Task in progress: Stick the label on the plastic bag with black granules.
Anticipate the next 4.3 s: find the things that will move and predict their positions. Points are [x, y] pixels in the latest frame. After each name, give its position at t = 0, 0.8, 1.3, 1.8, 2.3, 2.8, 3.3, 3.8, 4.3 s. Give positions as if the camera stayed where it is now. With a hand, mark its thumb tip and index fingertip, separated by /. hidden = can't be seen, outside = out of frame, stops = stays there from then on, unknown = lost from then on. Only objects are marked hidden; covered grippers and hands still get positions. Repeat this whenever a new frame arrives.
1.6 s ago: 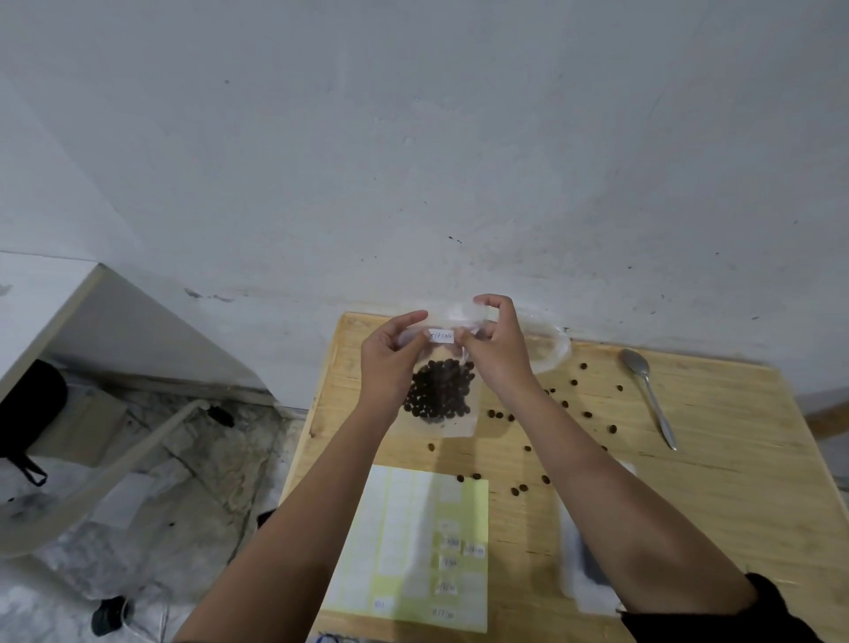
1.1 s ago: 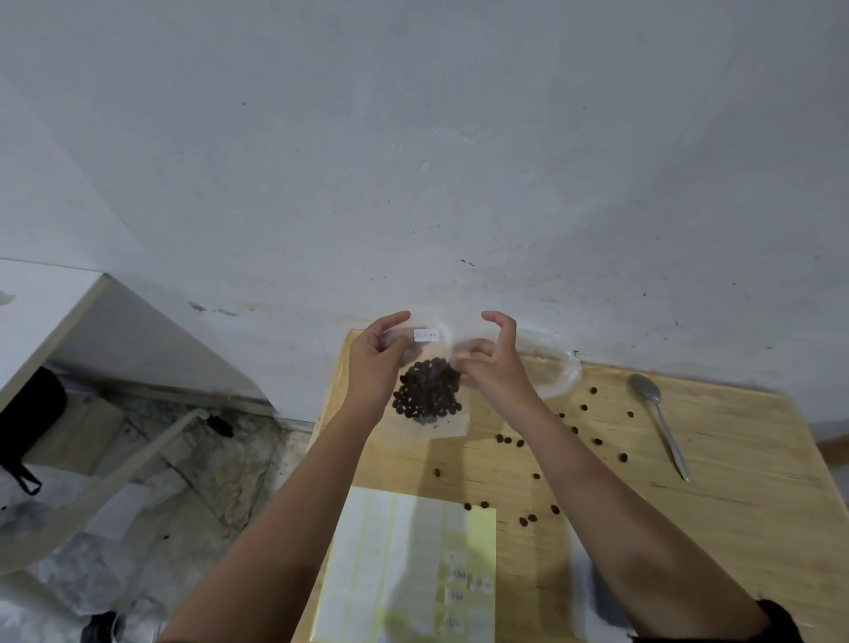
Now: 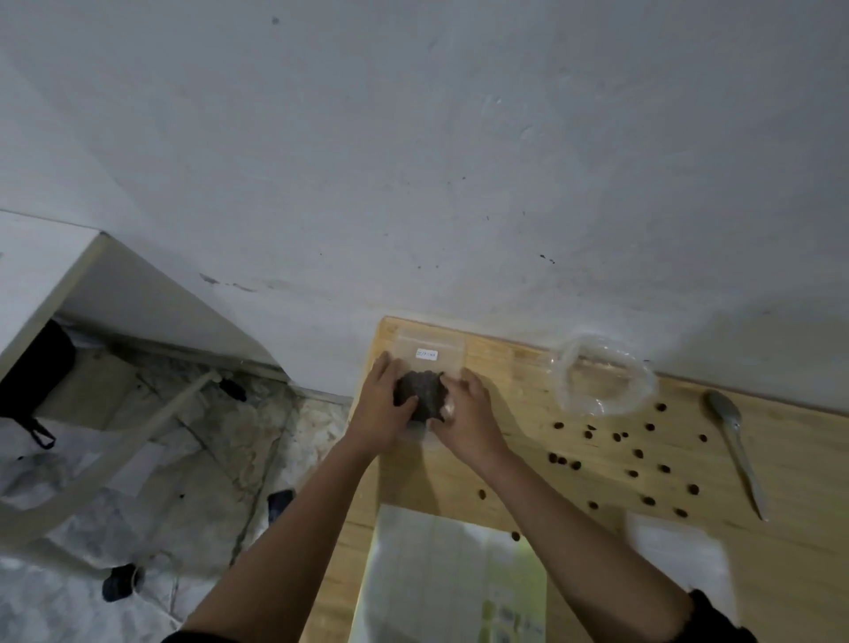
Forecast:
clear plastic bag of coffee beans: [683, 583] [686, 628] [706, 630] [683, 600] [436, 599] [470, 581] [570, 483] [556, 445] [537, 429]
small white label: [531, 628] [531, 628] [531, 628] [532, 627] [533, 626] [575, 565] [568, 429] [557, 390] [533, 377]
left hand: [414, 395]/[398, 357] [671, 584]/[639, 521] [692, 580]/[654, 509] [672, 571]/[630, 487] [404, 578]/[384, 543] [441, 558]/[435, 516] [559, 452]/[559, 404] [548, 413]/[556, 369] [525, 397]/[534, 360]
right hand: [428, 416]/[441, 373] [727, 603]/[740, 581] [738, 598]/[757, 578] [719, 557]/[734, 549] [535, 621]/[538, 611] [569, 555]/[575, 563] [577, 419]/[582, 424] [568, 383]/[570, 384] [538, 375]/[596, 340]

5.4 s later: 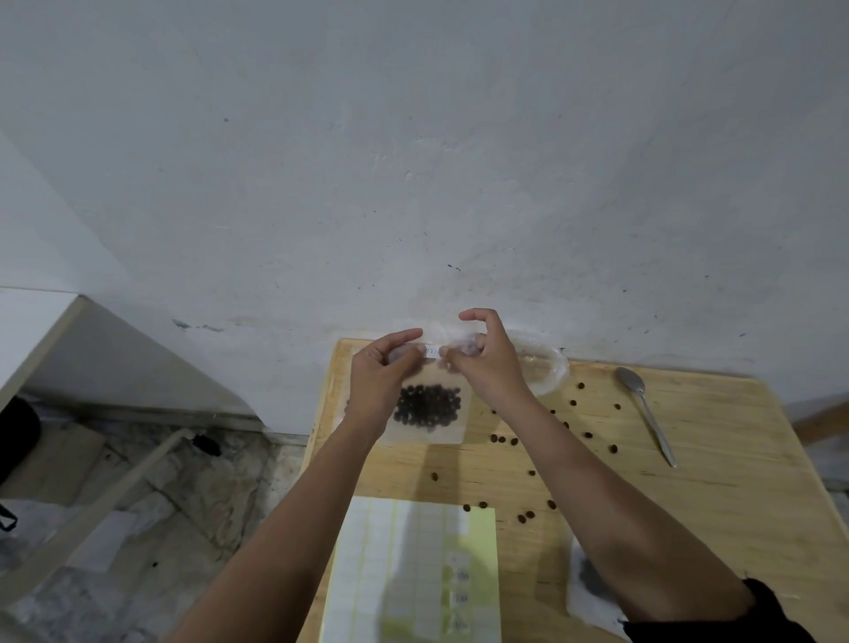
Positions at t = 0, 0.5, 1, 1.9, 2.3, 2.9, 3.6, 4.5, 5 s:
clear plastic bag of coffee beans: [430, 388] [417, 390] [381, 396] [360, 396] stops
clear plastic bag of coffee beans: [596, 570] [596, 570] [596, 570] [596, 570] [606, 553] [551, 498] [357, 570] [467, 421] [457, 392]
small white label: [432, 351] [418, 347] [378, 360] [375, 364] [375, 364] [375, 364] [375, 364] [375, 364] hidden
small white label: [460, 574] [460, 574] hidden hidden hidden hidden [462, 583] [462, 377] [455, 346]
left hand: [422, 349]/[421, 332] [405, 370]/[388, 335] [364, 387]/[346, 359] [571, 475]/[561, 440] [599, 534]/[570, 484] [533, 468]/[532, 443] [326, 567]/[308, 543] [444, 390]/[447, 364] [441, 360]/[442, 337]
right hand: [440, 347]/[459, 315] [436, 378]/[451, 351] [396, 398]/[407, 371] [632, 487]/[645, 468] [646, 549]/[649, 533] [584, 477]/[588, 456] [466, 581]/[473, 574] [465, 374]/[470, 379] [451, 342]/[457, 347]

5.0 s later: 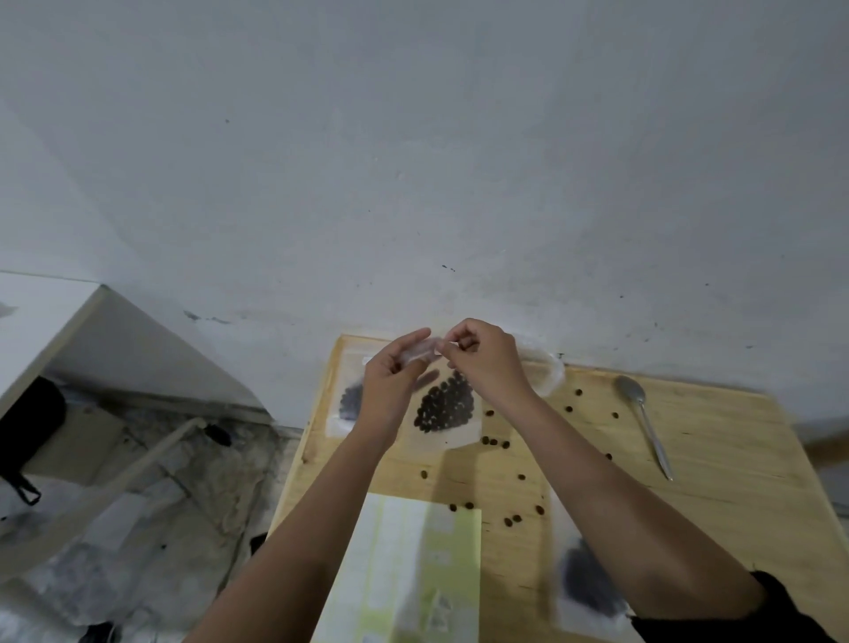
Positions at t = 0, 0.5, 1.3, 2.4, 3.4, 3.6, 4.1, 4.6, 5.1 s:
clear plastic bag of coffee beans: [442, 390] [424, 383] [400, 385] [376, 390] [361, 390] stops
clear plastic bag of coffee beans: [592, 567] [592, 567] [592, 567] [592, 567] [585, 554] [587, 556] [604, 516] [426, 496] [343, 576]
small white label: [442, 345] [421, 343] [400, 343] [378, 357] stops
left hand: [427, 358]/[430, 335] [407, 346]/[410, 329] [387, 346]/[384, 327] [361, 387]/[348, 362] [578, 552]/[550, 498] [578, 547]/[550, 494] [592, 496]/[587, 464] [410, 485]/[398, 460] [324, 571]/[307, 546]
right hand: [438, 340]/[444, 346] [414, 337]/[457, 314] [400, 344]/[423, 308] [377, 401]/[388, 371] [619, 560]/[644, 537] [616, 568]/[633, 541] [628, 516]/[646, 494] [498, 542]/[494, 536] [438, 593]/[435, 594]

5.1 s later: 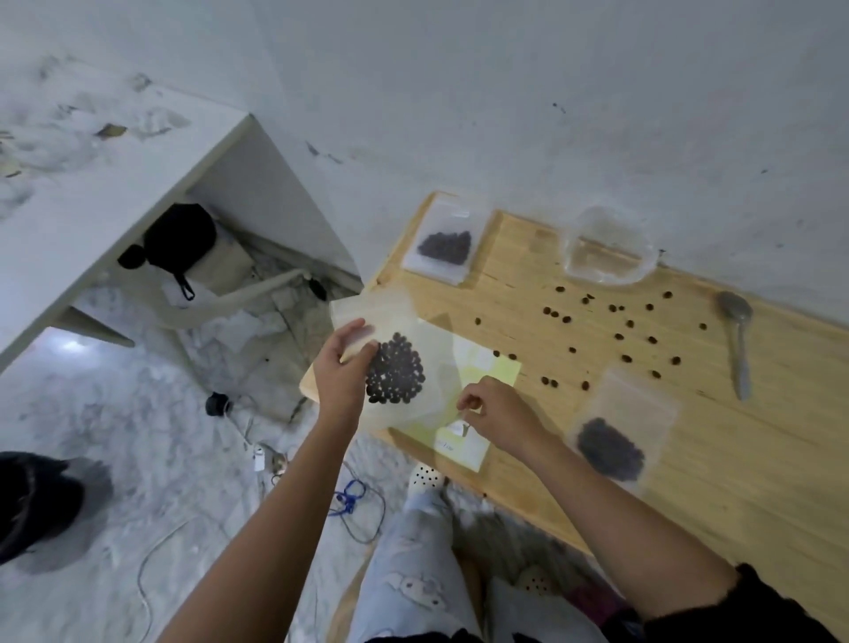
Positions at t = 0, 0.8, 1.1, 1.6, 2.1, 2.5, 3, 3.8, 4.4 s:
clear plastic bag of coffee beans: [387, 359] [517, 269] [536, 233] [525, 226] [509, 206] [499, 207] [495, 211] [450, 226] [445, 239]
small white label: [464, 415] [548, 225] [551, 188] [546, 184] [525, 181] [517, 182] [513, 185] [461, 199] [459, 204]
left hand: [373, 345]/[364, 324] [504, 263]/[515, 224] [524, 232]/[544, 187] [518, 223]/[546, 175] [507, 195]/[525, 170] [508, 180]/[515, 166] [499, 183]/[510, 165] [436, 219]/[424, 198] [477, 212]/[475, 193]
right hand: [462, 408]/[459, 409] [540, 228]/[546, 220] [548, 192]/[553, 189] [540, 189]/[548, 185] [524, 175]/[575, 159] [529, 179]/[558, 154] [527, 183]/[562, 150] [458, 234]/[477, 213] [507, 232]/[520, 212]

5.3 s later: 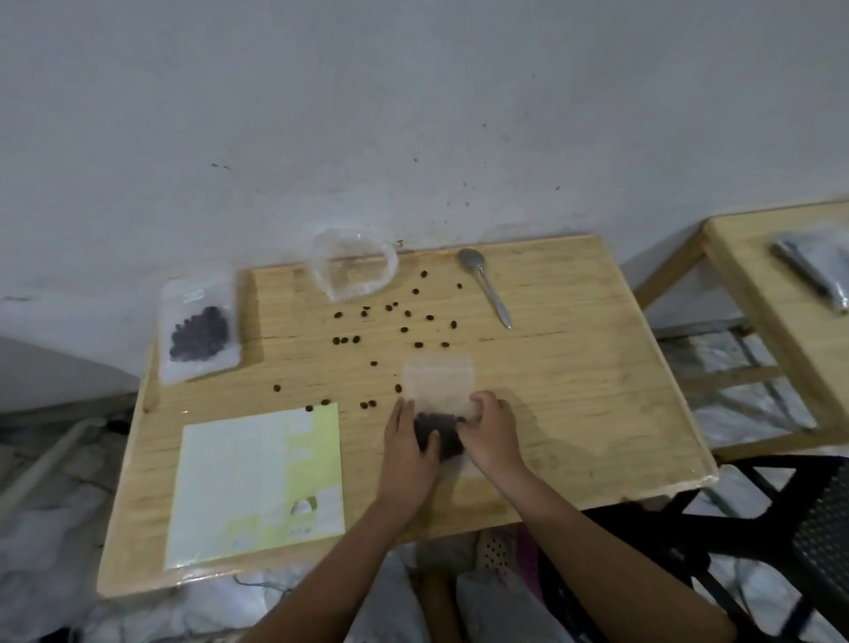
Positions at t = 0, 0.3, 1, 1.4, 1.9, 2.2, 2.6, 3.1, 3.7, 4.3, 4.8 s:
clear plastic bag of coffee beans: [440, 418] [432, 419] [184, 488] [184, 471] [277, 325] [298, 297] [290, 288] [278, 292] [250, 299] [242, 302] [243, 306]
small white label: [304, 506] [304, 506] [299, 506] [290, 464] [278, 266] [289, 233] [269, 230] [256, 241] [242, 254] [235, 259] [239, 261]
left hand: [434, 428]/[412, 398] [416, 412]/[407, 392] [151, 495]/[128, 478] [156, 473]/[133, 453] [259, 321]/[245, 265] [281, 294]/[270, 232] [275, 284]/[262, 223] [263, 290]/[248, 228] [229, 249]/[226, 237] [214, 253]/[217, 238] [220, 271]/[218, 244]
right hand: [461, 420]/[469, 394] [455, 410]/[462, 392] [299, 509]/[288, 502] [287, 451]/[289, 457] [272, 265]/[274, 263] [277, 231]/[277, 234] [270, 224]/[270, 226] [252, 235]/[279, 216] [238, 246]/[267, 214] [239, 253]/[252, 215] [255, 268]/[253, 219]

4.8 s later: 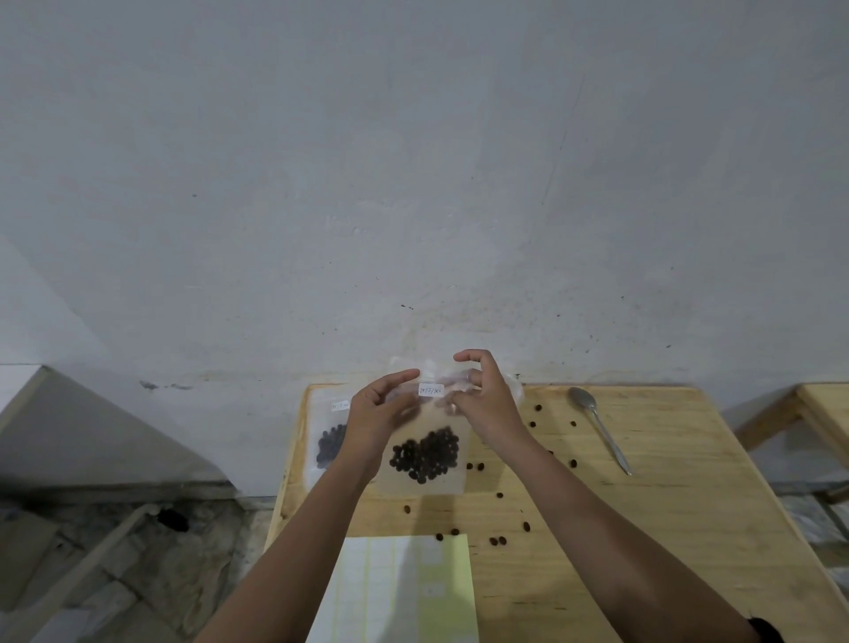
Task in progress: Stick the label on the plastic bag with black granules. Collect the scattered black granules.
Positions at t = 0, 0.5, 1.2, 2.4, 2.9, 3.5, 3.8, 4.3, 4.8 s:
clear plastic bag of coffee beans: [426, 430] [409, 426] [345, 431] stops
small white label: [431, 390] [396, 385] [342, 397] stops
left hand: [418, 398]/[421, 375] [384, 425]/[361, 386] [336, 425]/[311, 403] [404, 542]/[379, 516] [406, 553]/[378, 521] [435, 549]/[404, 511] [433, 557]/[404, 519] stops
right hand: [446, 398]/[453, 358] [424, 402]/[437, 385] [352, 443]/[360, 411] [401, 512]/[399, 495] [409, 504]/[403, 506] [461, 515]/[458, 515] [453, 531]/[452, 525] [464, 522]/[458, 530] [437, 536]/[438, 530]

